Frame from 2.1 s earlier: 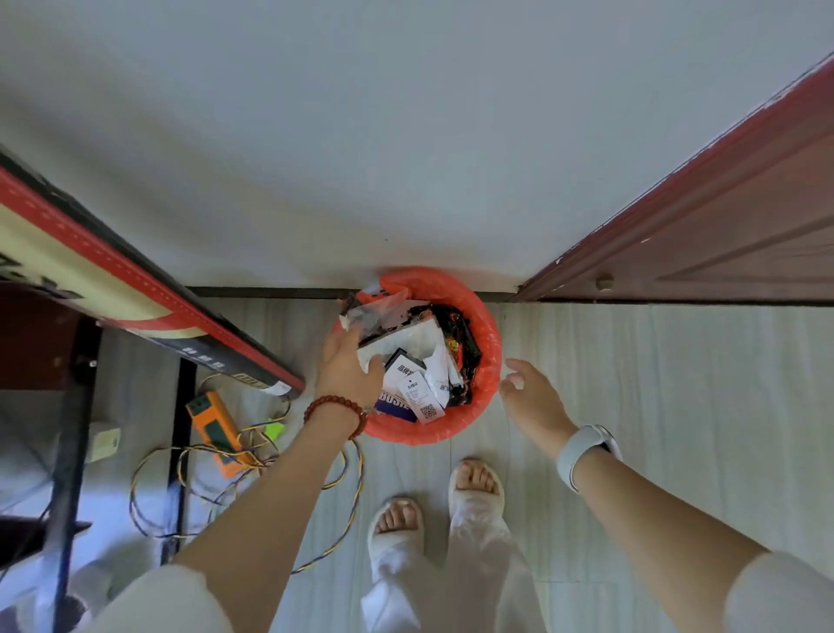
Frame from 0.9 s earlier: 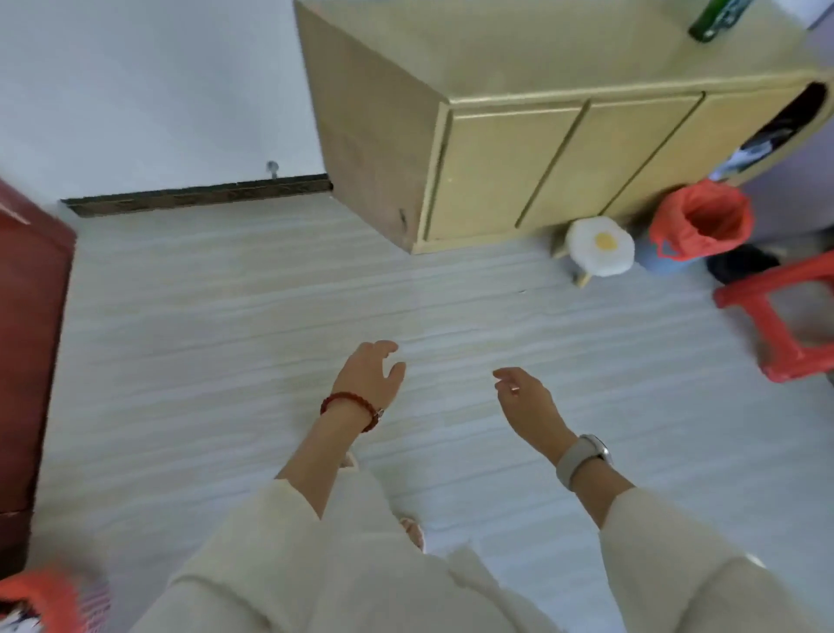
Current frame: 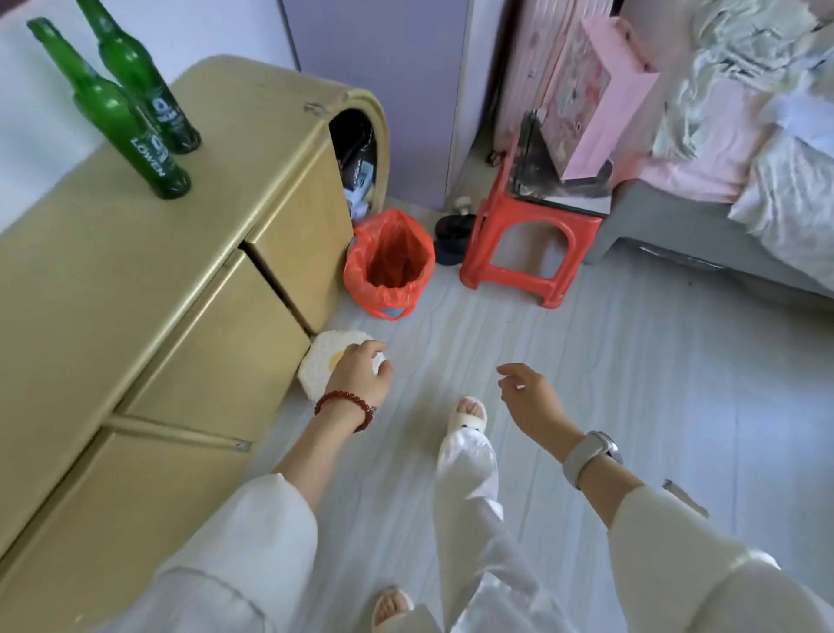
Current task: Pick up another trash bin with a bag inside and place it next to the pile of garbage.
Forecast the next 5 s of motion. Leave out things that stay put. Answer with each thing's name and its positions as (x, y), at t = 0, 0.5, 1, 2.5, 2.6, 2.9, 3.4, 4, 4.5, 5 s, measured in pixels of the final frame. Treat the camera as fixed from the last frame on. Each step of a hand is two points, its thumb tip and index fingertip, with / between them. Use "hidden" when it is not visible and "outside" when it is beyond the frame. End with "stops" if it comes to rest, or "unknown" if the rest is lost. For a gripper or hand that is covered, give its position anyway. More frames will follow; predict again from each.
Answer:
blue trash bin with red bag: (390, 265) (390, 265) (390, 265) (511, 313) (539, 335) (620, 418) (753, 516) outside outside outside
left hand: (385, 367)/(382, 353) (387, 259)/(375, 256) (378, 274)/(364, 262) (496, 221)/(485, 226) (541, 238)/(531, 241) (662, 331)/(672, 319) outside outside outside outside
right hand: (509, 384)/(494, 374) (467, 240)/(460, 236) (410, 245)/(396, 231) (586, 281)/(592, 279) (625, 318)/(633, 317) (747, 452)/(751, 452) outside outside outside outside

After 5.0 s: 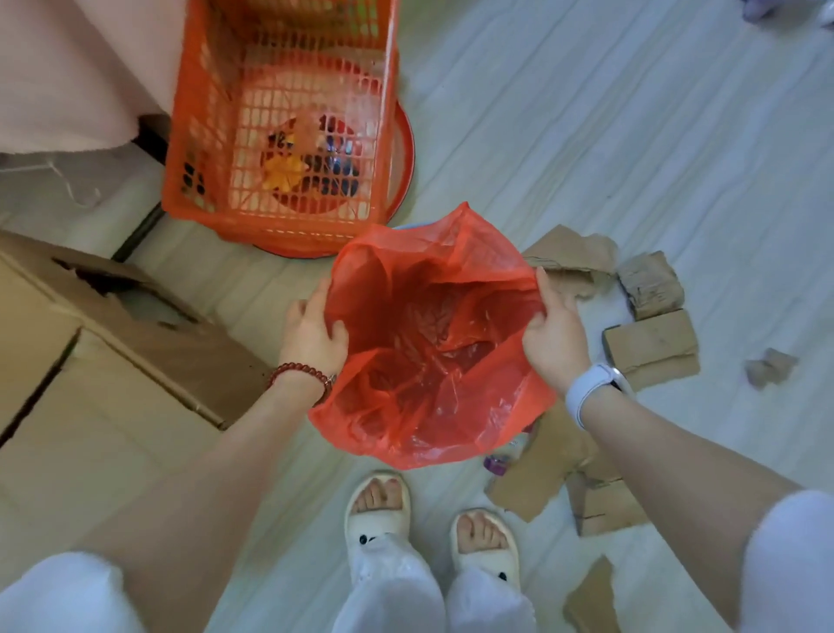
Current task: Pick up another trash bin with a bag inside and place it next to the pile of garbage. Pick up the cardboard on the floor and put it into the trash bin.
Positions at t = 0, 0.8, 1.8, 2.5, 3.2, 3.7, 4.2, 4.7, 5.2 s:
blue trash bin with red bag: (437, 339) (424, 354) stops
long torn cardboard piece: (534, 472) (534, 472) (511, 465) (485, 468) (564, 442) (405, 293) (439, 321) stops
pointed torn cardboard piece: (593, 599) (593, 599) (578, 598) (584, 566) (684, 559) (524, 418) hidden hidden hidden
rounded cardboard piece with flap: (568, 433) (568, 433) (568, 433) (568, 433) (568, 433) (568, 433) (568, 433) (553, 419) (656, 414)
flattened small cardboard box: (610, 499) (610, 499) (610, 499) (610, 499) (610, 499) (610, 499) (610, 499) (619, 516) (702, 525)
left hand: (335, 319)/(323, 273) (533, 622)/(539, 572) (529, 472)/(585, 438) (508, 478)/(551, 444) (630, 482)/(634, 464) (403, 324)/(413, 313) (600, 433)/(612, 416) (608, 469)/(593, 436) (641, 427)/(651, 416)
right hand: (541, 313)/(537, 260) outside (594, 585)/(605, 562) (594, 542)/(593, 533) (751, 537)/(747, 553) (598, 398)/(601, 386) (675, 439)/(660, 419) (650, 501)/(647, 475) (758, 518)/(753, 511)

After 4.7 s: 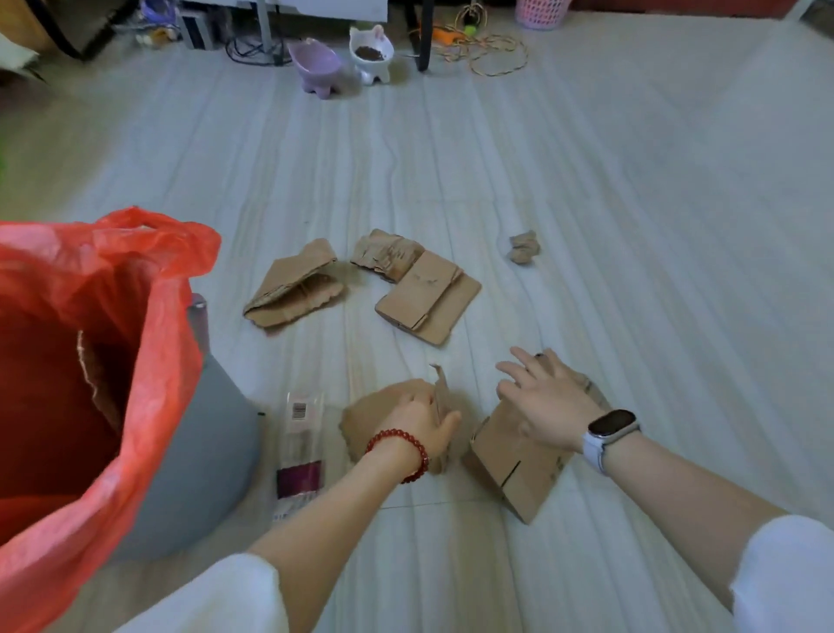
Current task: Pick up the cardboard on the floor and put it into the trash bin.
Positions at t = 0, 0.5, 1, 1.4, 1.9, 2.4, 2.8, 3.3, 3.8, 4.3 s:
rounded cardboard piece with flap: (388, 418) (409, 304) outside (83, 413) hidden hidden hidden hidden hidden hidden
flattened small cardboard box: (524, 453) (531, 360) (231, 119) outside outside (92, 455) (80, 469) stops
small torn cardboard scrap: (580, 399) (580, 399) (580, 399) (580, 399) (580, 399) (580, 399) (580, 399) (578, 403) (519, 351) (503, 342)
left hand: (456, 410)/(430, 397) (383, 312)/(388, 299) outside outside outside outside (1, 308)/(19, 262) (458, 372)/(453, 346) (412, 311)/(374, 294) (418, 308)/(405, 293)
right hand: (527, 408)/(505, 387) (556, 307)/(553, 308) (333, 68)/(333, 85) (103, 91)/(74, 81) outside (124, 428)/(124, 427) (155, 213)/(124, 224) (561, 404)/(557, 348) (520, 357)/(530, 331) (516, 344)/(517, 326)

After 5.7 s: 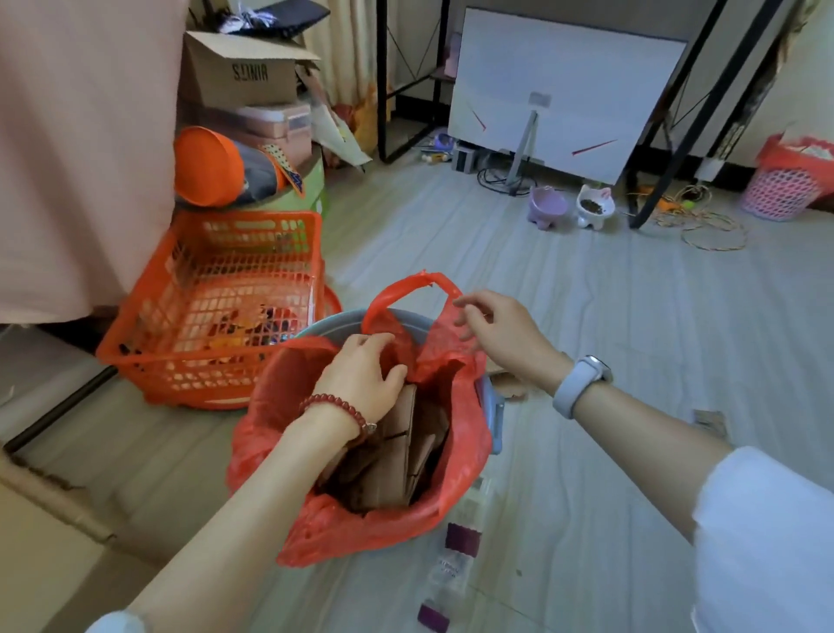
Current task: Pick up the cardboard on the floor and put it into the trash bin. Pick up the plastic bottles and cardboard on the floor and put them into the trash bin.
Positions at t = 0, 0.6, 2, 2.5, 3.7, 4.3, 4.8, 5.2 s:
creased square cardboard piece: hidden (562, 380) (553, 284) (396, 329) hidden hidden hidden hidden
folded triangular cardboard piece: (508, 385) (508, 385) (535, 222) (340, 321) hidden hidden hidden hidden
small crumpled cardboard scrap: (709, 423) (709, 423) (709, 423) (709, 423) (709, 423) (645, 424) (560, 428) (587, 336)
clear plastic bottle with purple label: (455, 551) (455, 551) (455, 551) (455, 551) (455, 551) (455, 551) (469, 514) (565, 392)
left hand: (406, 362)/(396, 331) (540, 385)/(541, 351) (553, 240)/(529, 224) (356, 343)/(332, 296) (582, 405)/(571, 378) (578, 486)/(560, 442) (493, 503)/(472, 470) (576, 369)/(528, 317)
right hand: (471, 305)/(451, 303) (597, 369)/(582, 359) (593, 270)/(599, 250) (438, 301)/(426, 262) (656, 418)/(653, 400) (647, 427)/(633, 415) (561, 431)/(543, 418) (577, 341)/(565, 325)

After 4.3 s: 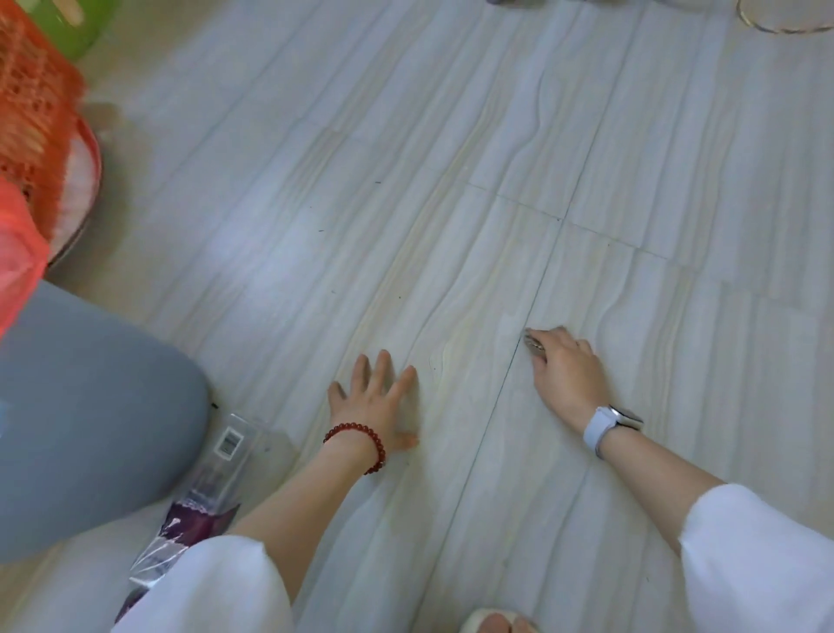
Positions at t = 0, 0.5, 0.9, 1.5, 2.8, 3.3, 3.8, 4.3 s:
blue trash bin with red bag: (85, 398) (85, 398) (85, 398) (85, 398) (41, 386) (67, 434) outside hidden
small crumpled cardboard scrap: (536, 345) (340, 383) (283, 242) hidden hidden hidden hidden hidden
clear plastic bottle with purple label: (195, 509) (233, 477) (175, 388) hidden (436, 523) stops
left hand: (411, 430)/(407, 368) (251, 471)/(232, 424) (238, 322)/(129, 196) unknown
right hand: (537, 349)/(527, 329) (362, 375)/(347, 351) (319, 243)/(310, 204) outside outside (14, 249)/(1, 194) unknown

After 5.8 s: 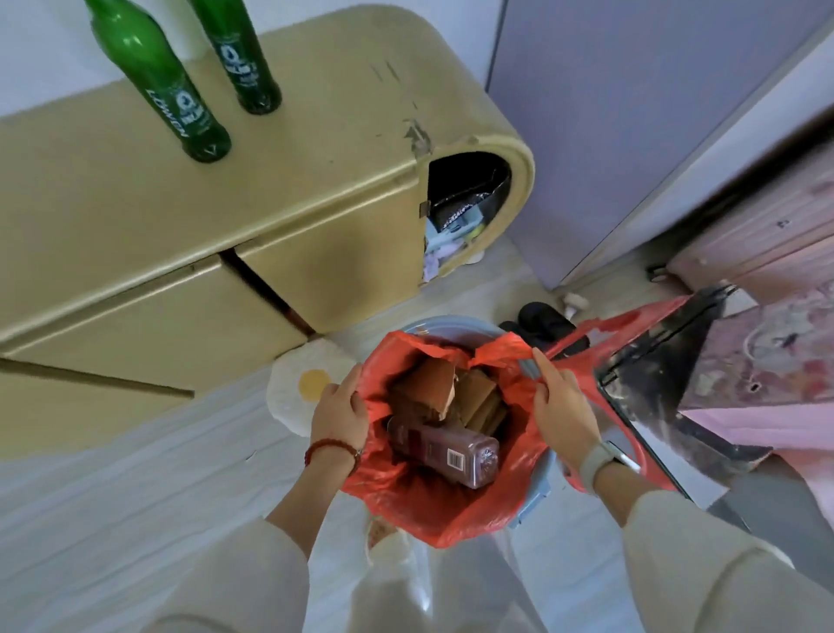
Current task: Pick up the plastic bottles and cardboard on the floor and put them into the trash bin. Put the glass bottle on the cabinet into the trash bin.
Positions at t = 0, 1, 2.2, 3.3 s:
blue trash bin with red bag: (450, 428) (453, 320) stops
green glass bottle: (163, 81) hidden outside (451, 153)
green glass bottle: (237, 50) hidden outside (518, 209)
left hand: (352, 392)/(355, 361) (414, 308)/(405, 291) outside (470, 155)/(462, 157)
right hand: (541, 387)/(538, 346) (495, 306)/(502, 289) outside (535, 188)/(544, 200)

